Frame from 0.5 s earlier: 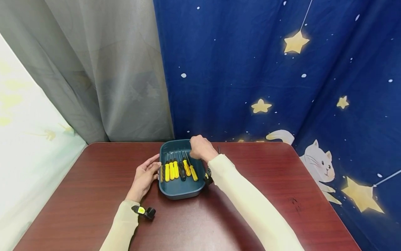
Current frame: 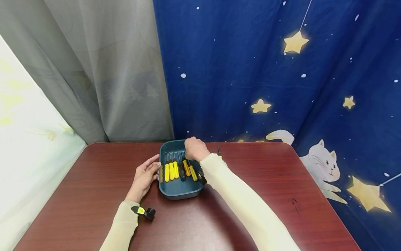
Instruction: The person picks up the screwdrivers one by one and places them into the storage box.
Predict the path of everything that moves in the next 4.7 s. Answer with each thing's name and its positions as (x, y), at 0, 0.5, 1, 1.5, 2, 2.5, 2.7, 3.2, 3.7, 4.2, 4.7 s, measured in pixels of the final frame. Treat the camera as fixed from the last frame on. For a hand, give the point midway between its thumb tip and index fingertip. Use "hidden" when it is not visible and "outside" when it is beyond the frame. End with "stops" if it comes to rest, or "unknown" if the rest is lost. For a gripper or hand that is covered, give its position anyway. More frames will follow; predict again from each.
right hand: (185, 156) (183, 158) (182, 159) (182, 160) (182, 161) (182, 160) (182, 158) (178, 151) (182, 145) (190, 142) (199, 141)

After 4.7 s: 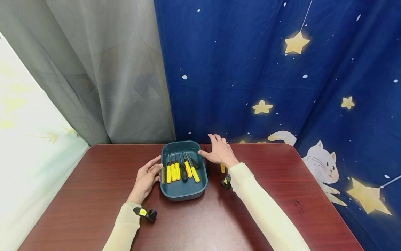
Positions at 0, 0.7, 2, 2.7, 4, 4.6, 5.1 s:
yellow-handled screwdriver: (222, 167) (222, 167) (222, 161) (219, 155) (196, 152) (186, 161) (181, 171)
right hand: (200, 143) (212, 148) (219, 163) (215, 154) (195, 153) (185, 162) (180, 173)

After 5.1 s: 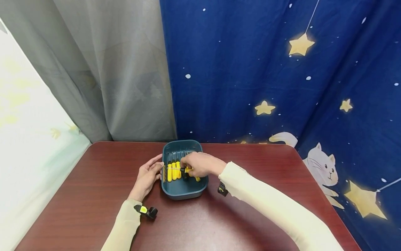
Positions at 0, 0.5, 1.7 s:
yellow-handled screwdriver: (186, 170) (185, 178) (187, 187)
right hand: (181, 172) (181, 180) (182, 189)

